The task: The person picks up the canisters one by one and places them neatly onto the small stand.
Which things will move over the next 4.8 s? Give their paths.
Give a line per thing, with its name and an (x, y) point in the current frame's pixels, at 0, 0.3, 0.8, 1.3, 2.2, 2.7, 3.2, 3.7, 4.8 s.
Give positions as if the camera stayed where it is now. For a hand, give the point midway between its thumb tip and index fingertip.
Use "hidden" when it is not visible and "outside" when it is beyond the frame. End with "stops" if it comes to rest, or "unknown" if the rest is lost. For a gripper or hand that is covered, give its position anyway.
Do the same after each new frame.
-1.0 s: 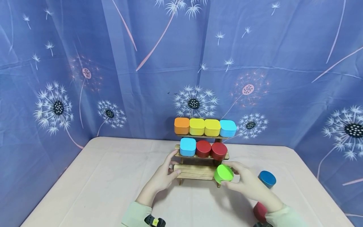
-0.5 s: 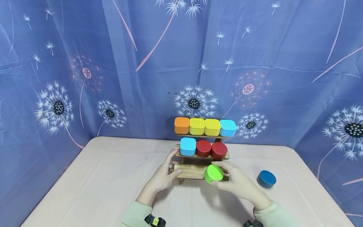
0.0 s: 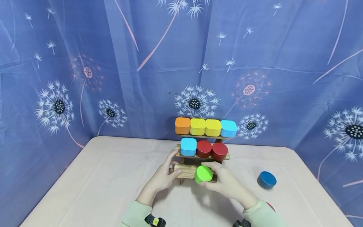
green round canister: (204, 175) (198, 175) (197, 172) (194, 170) (191, 169) stops
right hand: (203, 173) (199, 174) (200, 171) (199, 170) (200, 171) (211, 181) (230, 184) (248, 189) (264, 211)

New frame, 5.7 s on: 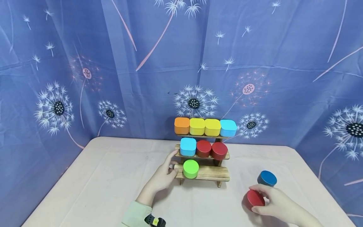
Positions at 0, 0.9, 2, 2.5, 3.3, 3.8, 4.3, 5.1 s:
red round canister: (255, 201) (240, 188) (224, 177) (215, 174) (209, 171) (210, 171) (206, 169) (206, 169)
right hand: (253, 198) (239, 184) (223, 174) (214, 171) (208, 169) (213, 171) (213, 170) (226, 167)

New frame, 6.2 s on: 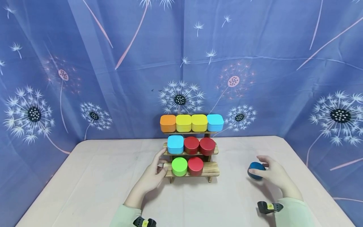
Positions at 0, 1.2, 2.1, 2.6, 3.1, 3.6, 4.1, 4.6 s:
dark blue round canister: (256, 171) (254, 170) (238, 164) (232, 163) (227, 162) (219, 162) (215, 162) (214, 161)
right hand: (255, 162) (254, 168) (239, 163) (233, 161) (228, 161) (220, 160) (217, 159) (217, 160)

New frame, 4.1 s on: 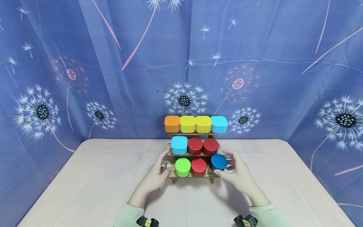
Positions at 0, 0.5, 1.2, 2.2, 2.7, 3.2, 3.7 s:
dark blue round canister: (218, 163) (218, 163) (217, 165) (215, 168) stops
right hand: (221, 161) (220, 161) (218, 164) (215, 167) stops

